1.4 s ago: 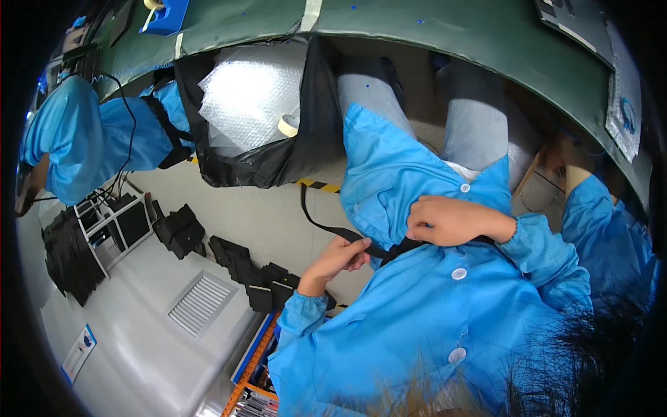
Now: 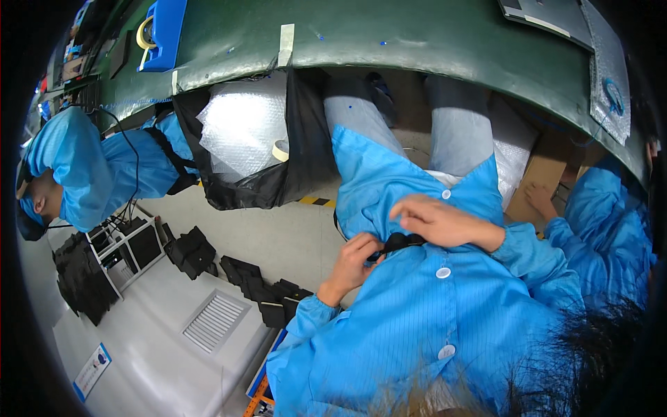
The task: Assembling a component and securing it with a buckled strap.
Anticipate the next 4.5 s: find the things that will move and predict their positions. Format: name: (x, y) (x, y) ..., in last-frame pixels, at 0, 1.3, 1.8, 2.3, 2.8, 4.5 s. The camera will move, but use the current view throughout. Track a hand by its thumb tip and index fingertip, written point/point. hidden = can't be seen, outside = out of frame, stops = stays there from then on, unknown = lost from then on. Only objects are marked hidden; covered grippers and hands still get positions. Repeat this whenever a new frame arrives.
black buckled strap: (397, 243) (423, 238) (423, 234) (428, 230) (429, 221) (542, 360)
left hand: (383, 258)/(383, 248) (416, 251)/(412, 239) (425, 247)/(418, 232) (428, 244)/(422, 231) (420, 227)/(415, 220) unknown
right hand: (401, 230)/(407, 234) (445, 242)/(443, 234) (433, 243)/(433, 230) (437, 235)/(437, 224) (427, 232)/(429, 224) unknown

